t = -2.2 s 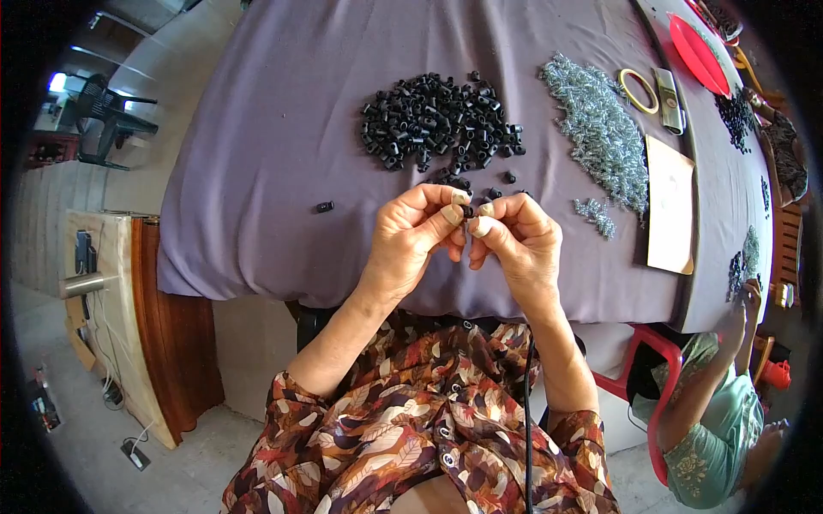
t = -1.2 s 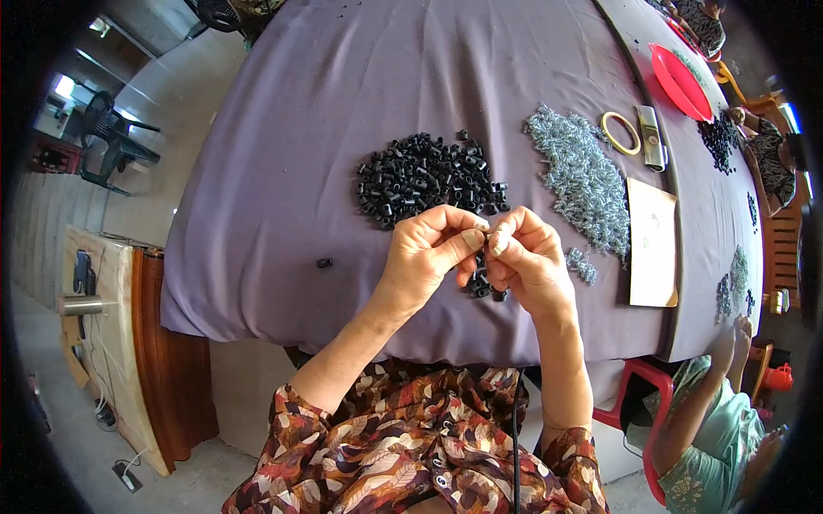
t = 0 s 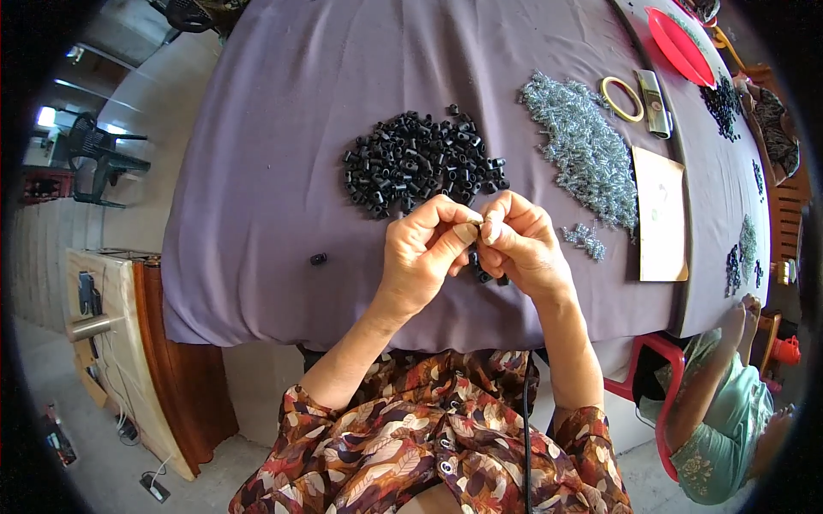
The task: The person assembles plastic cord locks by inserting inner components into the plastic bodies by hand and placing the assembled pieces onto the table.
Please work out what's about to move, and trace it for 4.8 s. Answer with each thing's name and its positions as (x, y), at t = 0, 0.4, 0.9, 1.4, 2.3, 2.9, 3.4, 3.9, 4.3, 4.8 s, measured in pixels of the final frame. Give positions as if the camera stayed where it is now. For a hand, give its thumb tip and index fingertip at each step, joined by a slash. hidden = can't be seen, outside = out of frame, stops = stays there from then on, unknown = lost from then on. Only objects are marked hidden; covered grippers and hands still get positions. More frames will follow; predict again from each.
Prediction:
left hand: (474, 224)/(473, 229) (476, 229)/(471, 234) (477, 228)/(471, 235) (477, 227)/(471, 234) (452, 205)/(452, 209) (458, 230)/(451, 218) (466, 235)/(455, 230) (384, 260)/(374, 256) (360, 249)/(356, 247) (427, 256)/(419, 253)
right hand: (491, 221)/(493, 227) (484, 225)/(494, 229) (480, 224)/(489, 228) (480, 224)/(488, 229) (469, 244)/(465, 210) (449, 253)/(450, 222) (571, 234)/(573, 227) (553, 227)/(553, 222) (556, 232)/(555, 220) (558, 223)/(559, 212)

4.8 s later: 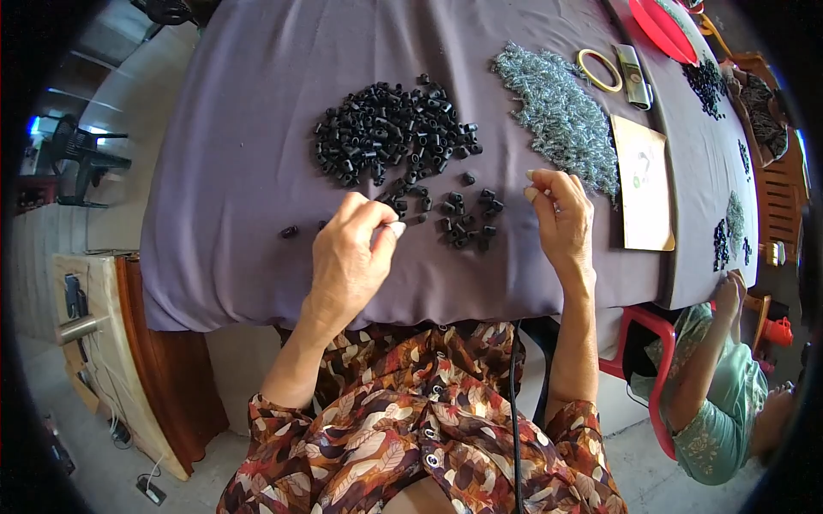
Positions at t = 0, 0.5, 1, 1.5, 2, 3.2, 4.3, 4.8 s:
black plastic cord lock body: hidden (489, 218) (490, 205) (491, 206) (492, 206) hidden (428, 222) (430, 248)
left hand: (398, 227)/(390, 223) (486, 218)/(495, 212) (486, 203)/(483, 208) (489, 192)/(479, 204) (485, 185)/(486, 204) (377, 216)/(376, 217) (414, 210)/(418, 213) (424, 240)/(424, 241)
right hand: (535, 191)/(535, 179) (493, 219)/(499, 200) (497, 212)/(503, 197) (501, 206)/(505, 198) (532, 203)/(529, 191) (482, 187)/(485, 183) (451, 230)/(453, 222) (437, 254)/(450, 249)

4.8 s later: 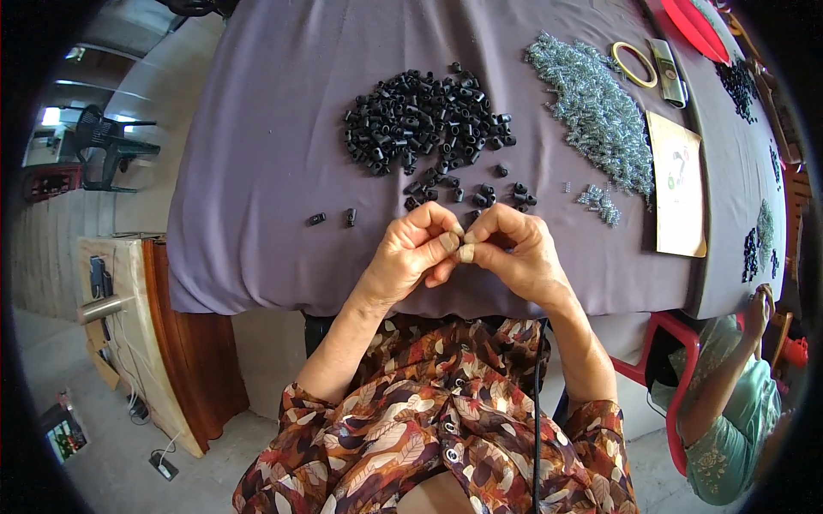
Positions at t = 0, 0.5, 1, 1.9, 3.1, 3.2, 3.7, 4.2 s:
black plastic cord lock body: (460, 240) (404, 204) (389, 185) (360, 177) (387, 184) (400, 183) (463, 95) (481, 119)
black plastic cord lock plunger: hidden hidden hidden hidden hidden (443, 142) (499, 85) (493, 109)
left hand: (454, 232)/(455, 234) (392, 202)/(399, 194) (376, 183)/(384, 178) (350, 176)/(356, 172) (381, 183)/(385, 180) (390, 183)/(394, 180) (454, 91)/(457, 91) (473, 118)/(476, 116)
right hand: (467, 247)/(481, 242) (463, 241)/(476, 235) (421, 182)/(398, 143) (490, 128)/(485, 97) (452, 137)/(439, 126) (460, 148)/(446, 136) (499, 89)/(494, 76) (498, 113)/(498, 108)

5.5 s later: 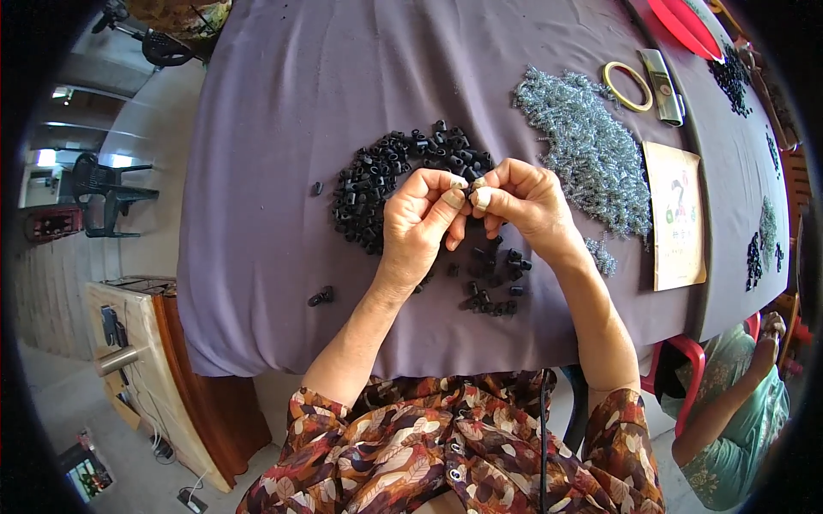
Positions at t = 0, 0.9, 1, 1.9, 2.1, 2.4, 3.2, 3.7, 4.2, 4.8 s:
black plastic cord lock body: (467, 193) (466, 202) (468, 202) (473, 199) (472, 200) (472, 204) (473, 214) (468, 204) (467, 200) (450, 184)
black plastic cord lock plunger: (473, 191) (469, 200) (472, 201) (477, 197) (476, 197) hidden hidden (471, 203) (471, 199) (454, 183)
left hand: (459, 188)/(460, 188) (460, 195)/(459, 198) (461, 195)/(461, 201) (462, 191)/(465, 195) (462, 193)/(465, 199) (463, 195)/(460, 201) (466, 209)/(460, 214) (459, 193)/(462, 197) (457, 192)/(463, 190) (448, 189)/(460, 171)
right hand: (476, 191)/(482, 194) (473, 199)/(482, 202) (475, 197)/(485, 203) (481, 194)/(489, 202) (478, 193)/(485, 201) (473, 199)/(484, 204) (471, 215)/(493, 217) (467, 207)/(485, 207) (473, 203)/(478, 200) (507, 157)/(503, 162)

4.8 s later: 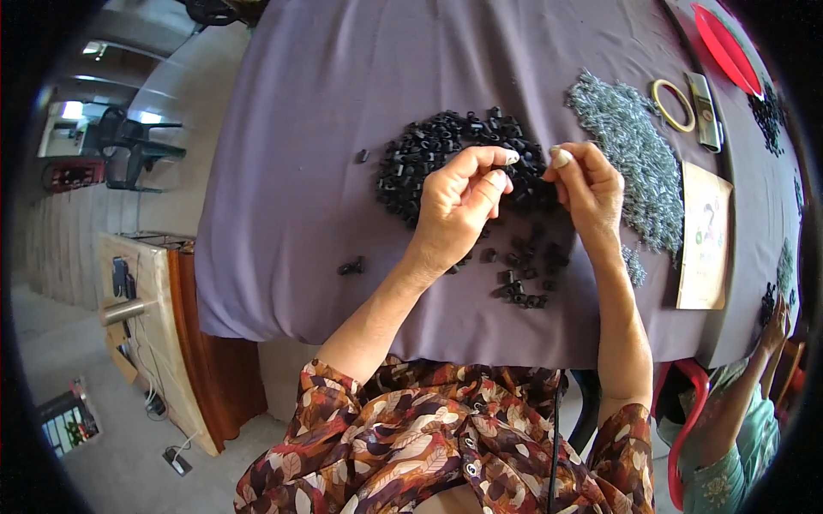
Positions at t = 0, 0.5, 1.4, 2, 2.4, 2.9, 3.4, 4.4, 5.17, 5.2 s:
black plastic cord lock body: (503, 167) (325, 218) (309, 209) (299, 203) stops
black plastic cord lock plunger: (507, 167) (326, 220) (308, 207) (299, 199) stops
pile of black plastic parts: (460, 164) (460, 164) (460, 164) (477, 164) stops
left hand: (499, 172)/(512, 157) (320, 225)/(322, 209) (307, 196)/(306, 185) (458, 156)/(435, 115) (460, 149)/(450, 105) (456, 157)/(453, 153) (462, 169)/(457, 164) (465, 175)/(469, 166) stops
right hand: (555, 151)/(551, 156) (557, 146)/(552, 147) (563, 143)/(559, 143) (531, 166)/(538, 156) (514, 183)/(518, 169) (531, 176)/(530, 165) (531, 203)/(531, 196) (529, 185)/(523, 175) (543, 179)/(528, 167) (545, 177)/(529, 165)

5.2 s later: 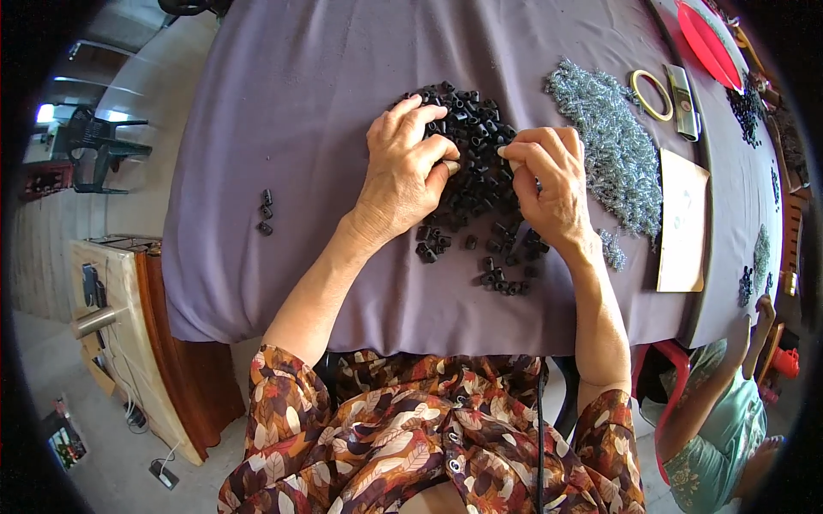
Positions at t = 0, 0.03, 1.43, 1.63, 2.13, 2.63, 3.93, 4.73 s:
pile of black plastic parts: (460, 149) (460, 149) (460, 149) (460, 149) (458, 148) (451, 134) (437, 120) (444, 121)
left hand: (444, 160)/(448, 153) (444, 160)/(447, 152) (480, 318)/(487, 297) (519, 321)/(541, 289) (502, 220)/(523, 196) (480, 131)/(483, 119) (402, 90)/(413, 77) (391, 120)/(396, 114)
right hand: (523, 166)/(508, 154) (525, 164)/(510, 152) (521, 153)/(515, 145) (532, 145)/(525, 137) (555, 138)/(545, 125) (498, 160)/(516, 112) (470, 150)/(457, 118) (514, 126)/(516, 119)

